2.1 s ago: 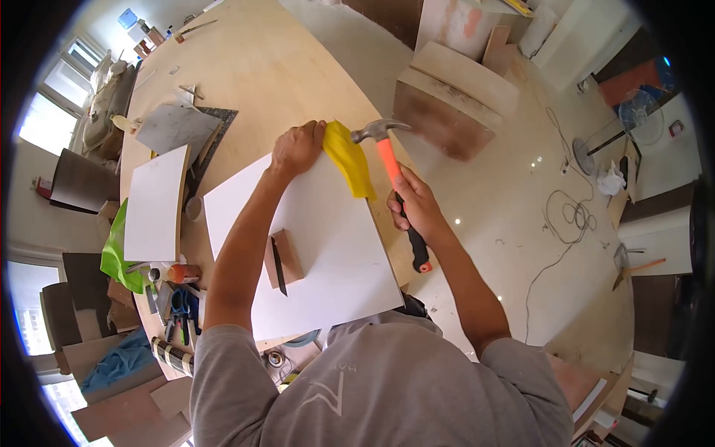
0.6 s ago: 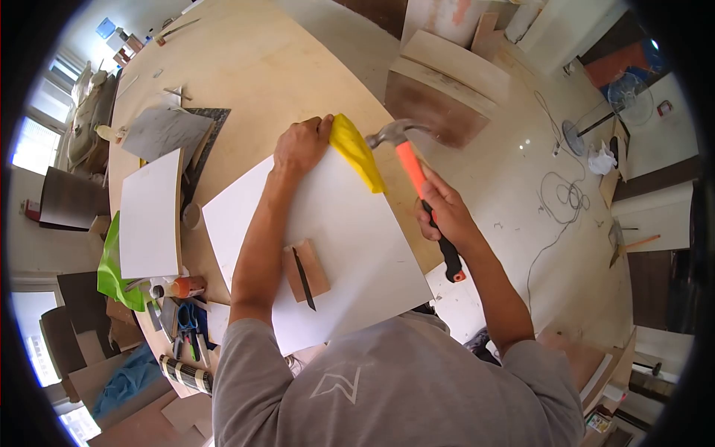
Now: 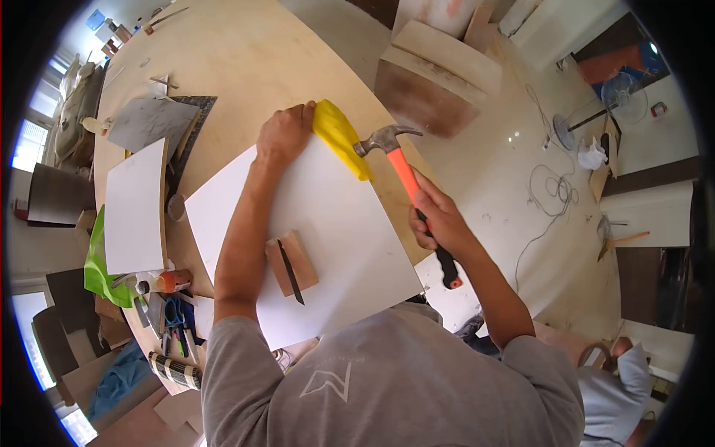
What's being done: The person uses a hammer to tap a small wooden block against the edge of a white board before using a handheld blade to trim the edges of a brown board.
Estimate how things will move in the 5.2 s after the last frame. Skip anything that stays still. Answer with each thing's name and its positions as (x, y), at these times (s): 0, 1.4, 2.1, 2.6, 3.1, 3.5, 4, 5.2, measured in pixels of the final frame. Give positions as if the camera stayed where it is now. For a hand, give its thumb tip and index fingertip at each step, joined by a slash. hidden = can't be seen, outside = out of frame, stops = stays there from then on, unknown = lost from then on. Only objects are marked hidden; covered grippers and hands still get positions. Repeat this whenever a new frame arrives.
claw hammer with orange and black handle: (408, 184) (442, 221) (426, 211) (410, 195) (415, 228) (420, 252) (423, 246) (367, 164)
yellow cloth: (340, 139) (367, 190) (349, 185) (345, 184) (343, 185) (341, 186) (338, 187) (334, 178)
left hand: (311, 103)/(303, 118) (324, 176)/(321, 174) (321, 151)/(294, 111) (319, 154)/(292, 116) (319, 150)/(292, 116) (318, 150)/(290, 116) (316, 152)/(288, 120) (310, 151)/(288, 124)
right hand: (422, 184)/(409, 163) (448, 230)/(439, 204) (434, 216)/(424, 193) (416, 194)/(405, 173) (424, 236)/(413, 211) (427, 261)/(416, 236) (434, 253)/(426, 226) (368, 164)/(360, 143)

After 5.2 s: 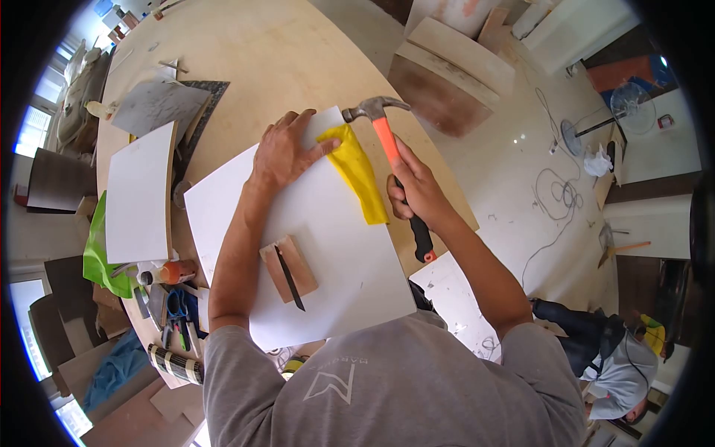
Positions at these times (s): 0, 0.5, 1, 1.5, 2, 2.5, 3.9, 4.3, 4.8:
claw hammer with orange and black handle: (393, 160) (433, 197) (414, 202) (414, 211) (411, 216) (392, 181) (438, 277) (441, 286) (430, 299)
yellow cloth: (356, 172) (356, 172) (356, 171) (360, 169) (367, 175) (356, 135) (405, 234) (415, 242) (417, 250)
left hand: (333, 142)/(310, 113) (336, 140)/(312, 114) (333, 140)/(309, 114) (330, 139)/(308, 116) (316, 121)/(304, 117) (314, 123)/(304, 118) (318, 119)/(305, 117) stops
right hand: (396, 159)/(386, 137) (437, 193)/(430, 171) (412, 182)/(405, 162) (398, 157)/(391, 170) (368, 170)/(379, 172) (355, 126)/(359, 129) (411, 250)/(415, 242) (425, 253)/(426, 254) (412, 275)/(418, 278)

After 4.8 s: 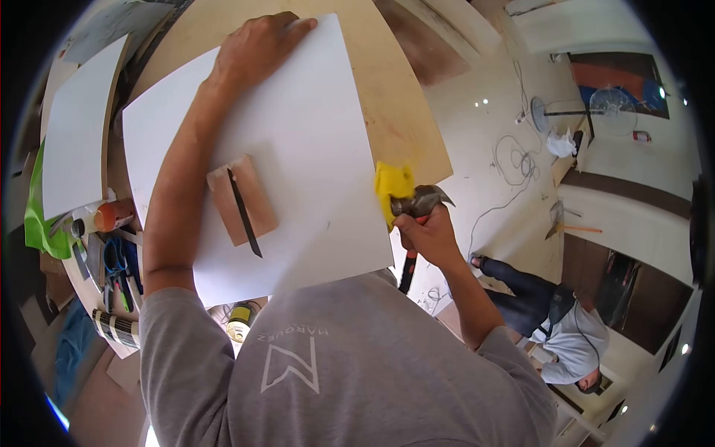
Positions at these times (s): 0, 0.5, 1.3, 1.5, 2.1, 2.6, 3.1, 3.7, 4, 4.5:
claw hammer with orange and black handle: (413, 244) (412, 204) (461, 242) (470, 236) (297, 96) (113, 302) (180, 271) (180, 267) (186, 281) (186, 281)
yellow cloth: (392, 188) (396, 144) (437, 183) (432, 149) (192, 199) stops
wooden block with black blade: (242, 201) (242, 201) (242, 201) (242, 201) (242, 201) (242, 201) (242, 201) (242, 201) (242, 201) (366, 159)
left hand: (311, 22)/(293, 22) (307, 25)/(286, 33) outside (276, 25)/outside (135, 187)/(96, 183) (126, 333)/(122, 330) (188, 290)/(184, 296) (189, 286)/(181, 288) (183, 267)/(158, 246) (377, 271)/(333, 158)
right hand: (395, 213)/(401, 218) (405, 147)/(409, 163) (465, 201)/(458, 198) (490, 167)/(475, 176) (170, 89)/(179, 83) (144, 334)/(100, 314) (244, 217)/(207, 190) (281, 212)/(264, 171) (266, 236)/(203, 172) (382, 238)/(395, 115)

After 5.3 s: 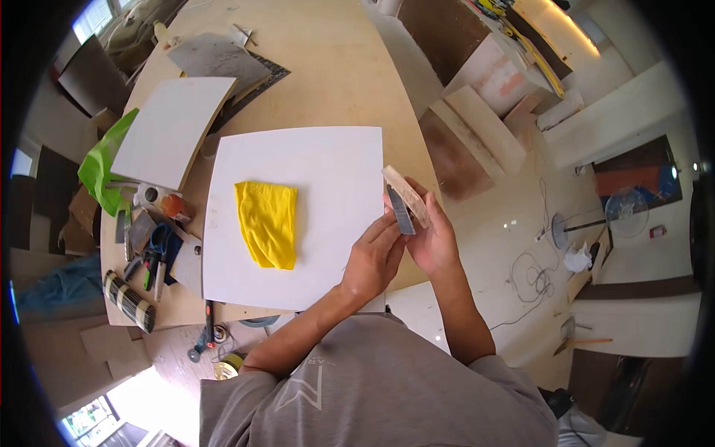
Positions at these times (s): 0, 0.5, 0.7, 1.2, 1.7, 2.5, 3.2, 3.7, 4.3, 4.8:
wooden block with black blade: (404, 200) (414, 195) (418, 186) (424, 127) (396, 103) (386, 110) (383, 113) stops
left hand: (404, 239)/(406, 222) (362, 303)/(357, 264) (337, 303)/(349, 274) (362, 297)/(377, 269) unknown
right hand: (430, 193)/(408, 179) (418, 175)/(400, 168) (429, 169)/(399, 175) (427, 112)/(410, 115) (397, 92)/(386, 91) (378, 94)/(375, 97) (375, 99)/(374, 99) (373, 101)/(373, 99) stops

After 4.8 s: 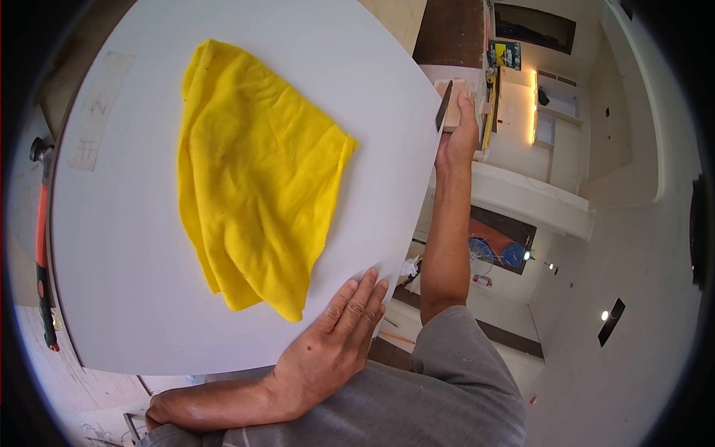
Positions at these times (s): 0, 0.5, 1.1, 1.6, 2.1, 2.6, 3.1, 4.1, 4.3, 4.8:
wooden block with black blade: (449, 105) (449, 114) (442, 137) (452, 117) (441, 93) (441, 104) (438, 126) (412, 213) (409, 231) (402, 277)
left hand: (353, 337)/(375, 304) (354, 335)/(376, 303) (352, 336)/(375, 304) (360, 339)/(383, 303) (351, 342)/(378, 304) (353, 329)/(377, 296) (351, 329)/(373, 295) (339, 321)/(370, 290) (327, 314)/(377, 287) (349, 315)/(385, 291)
right hand: (466, 92)/(453, 79) (464, 103)/(457, 90) (459, 124)/(456, 108) (474, 103)/(454, 91) (463, 79)/(446, 70) (464, 90)/(448, 79) (461, 112)/(445, 97) (437, 204)/(426, 181) (431, 226)/(422, 201) (423, 273)/(418, 246)

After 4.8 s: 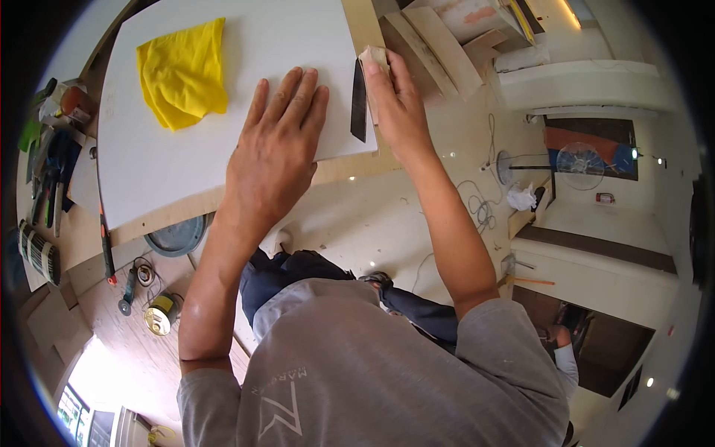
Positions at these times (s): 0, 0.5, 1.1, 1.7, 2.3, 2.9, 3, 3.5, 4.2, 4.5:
wooden block with black blade: (369, 89) (373, 110) (367, 84) (381, 118) (363, 36) (364, 38) (364, 38) (431, 52) (472, 102) (497, 119)
left hand: (298, 134)/(320, 91) (298, 131)/(315, 93) (294, 145)/(320, 88) (294, 144)/(320, 89) (293, 140)/(316, 89) (298, 137)/(313, 91) (299, 142)/(313, 90) (414, 97)/(392, 76) (385, 75)/(381, 78) (481, 157)/(467, 153)
right hand: (371, 64)/(369, 55) (377, 83)/(369, 72) (371, 57)/(364, 54) (383, 98)/(376, 77) (365, 10)/(357, 11) (364, 15)/(355, 14) (369, 13)/(360, 11) (479, 32)/outside (508, 91)/(473, 54) (539, 114)/(497, 72)

